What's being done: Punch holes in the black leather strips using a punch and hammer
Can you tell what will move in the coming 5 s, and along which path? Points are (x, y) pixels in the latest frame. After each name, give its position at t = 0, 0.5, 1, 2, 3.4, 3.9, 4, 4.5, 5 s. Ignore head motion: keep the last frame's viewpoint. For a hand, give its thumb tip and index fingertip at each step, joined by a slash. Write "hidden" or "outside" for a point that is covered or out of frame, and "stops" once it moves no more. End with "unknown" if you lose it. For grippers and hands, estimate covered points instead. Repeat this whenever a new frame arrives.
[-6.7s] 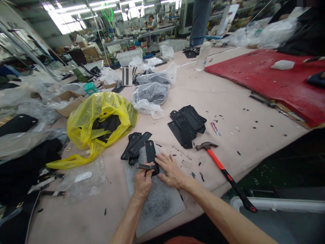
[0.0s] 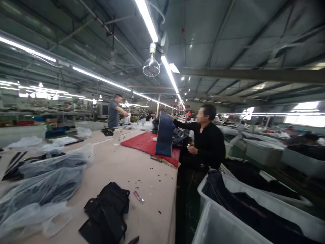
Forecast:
claw hammer with red and black handle: (134, 241) (134, 241) (134, 241) (134, 241) (134, 241) outside outside outside (115, 238)

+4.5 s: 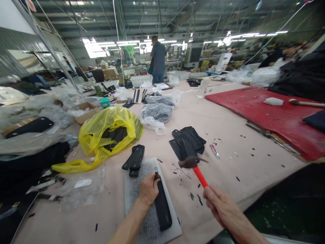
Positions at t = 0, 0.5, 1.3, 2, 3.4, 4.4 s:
claw hammer with red and black handle: (206, 186) (205, 160) (216, 183) (217, 193) stops
metal hole punch: (156, 176) (157, 173) (156, 175) (139, 166) (145, 179) (151, 181)
black leather strip: (162, 203) (162, 203) (162, 203) (158, 198) (152, 172) (152, 171)
left hand: (156, 178)/(158, 179) (156, 178)/(157, 180) (156, 178)/(158, 178) (148, 170)/(148, 169) (151, 183)/(153, 179) (153, 183)/(156, 180)
right hand: (204, 188)/(207, 201) (191, 170)/(192, 177) (213, 181)/(216, 192) (160, 211)/(157, 189) (159, 193)/(156, 175) (178, 183)/(177, 172)

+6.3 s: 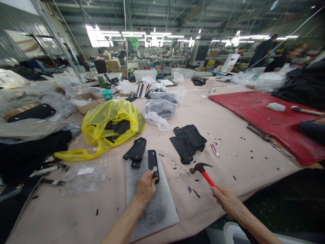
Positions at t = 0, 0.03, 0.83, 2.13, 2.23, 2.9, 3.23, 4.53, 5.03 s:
claw hammer with red and black handle: (213, 186) (213, 186) (194, 174) stops
metal hole punch: (155, 174) (155, 174) (140, 165) (142, 175) (143, 176) (145, 175) (142, 174) (149, 163) (153, 164)
black leather strip: hidden hidden (134, 149) (134, 149) (134, 149) (132, 146) (158, 165) (157, 190) (158, 190)
left hand: (154, 177)/(157, 176) (154, 177)/(157, 176) (149, 170)/(150, 168) (144, 178)/(148, 176) (144, 178)/(148, 177) (145, 179)/(148, 176) (144, 177)/(148, 174) (156, 166)/(156, 164) (157, 166)/(159, 164)
right hand: (211, 183)/(215, 195) (212, 184)/(216, 196) (159, 185)/(156, 169) (163, 145)/(162, 141) (142, 150)/(141, 145) (134, 145)/(133, 145) (157, 152)/(156, 147) (158, 191)/(159, 173) (159, 190)/(160, 173)

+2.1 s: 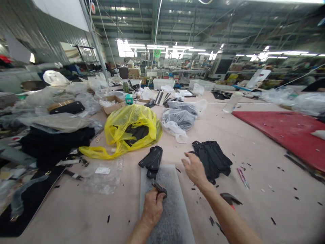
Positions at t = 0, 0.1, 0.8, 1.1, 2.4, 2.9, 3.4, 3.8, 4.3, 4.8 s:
claw hammer with red and black handle: (231, 202) (231, 202) (231, 202) (231, 202) (231, 202) (231, 202) (231, 202) (257, 233) (279, 178) (232, 185)
metal hole punch: (159, 188) (160, 190) (161, 189) (159, 187) (168, 176) (171, 178) (173, 177) (175, 180) (177, 178) (177, 177)
black leather strip: (149, 157) (149, 157) (150, 154) (175, 179) (173, 209) stops
left hand: (161, 193)/(165, 191) (162, 193)/(166, 192) (161, 193)/(165, 190) (162, 192)/(166, 189) (175, 181)/(175, 179) (176, 181)/(177, 180) (175, 182)/(178, 180) (174, 183)/(178, 181) (174, 184)/(177, 183) (174, 183)/(177, 184)
right hand: (184, 160)/(184, 154) (161, 160)/(160, 154) (154, 153)/(152, 153) (177, 166)/(176, 160) (176, 212)/(178, 190) (177, 211)/(179, 190) (187, 210)/(186, 193) (244, 231)/(247, 237) (253, 187)/(247, 190) (236, 183)/(234, 191)

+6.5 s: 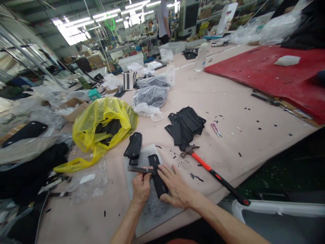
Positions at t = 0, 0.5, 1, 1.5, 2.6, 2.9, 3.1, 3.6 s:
claw hammer with red and black handle: (209, 168) (209, 168) (209, 168) (209, 168) (202, 155) (200, 154) (192, 177) (208, 162)
metal hole punch: (140, 169) (145, 170) (145, 171) (151, 170) (154, 169) (153, 170) (154, 173) (151, 170)
black leather strip: (158, 176) (152, 163) stops
right hand: (162, 199)/(157, 170) (161, 181)/(156, 165) (160, 180)/(155, 164) (168, 173)/(165, 162) (188, 176)/(191, 181) (187, 171)/(193, 177) (187, 182)/(200, 186) (206, 167)/(205, 162)

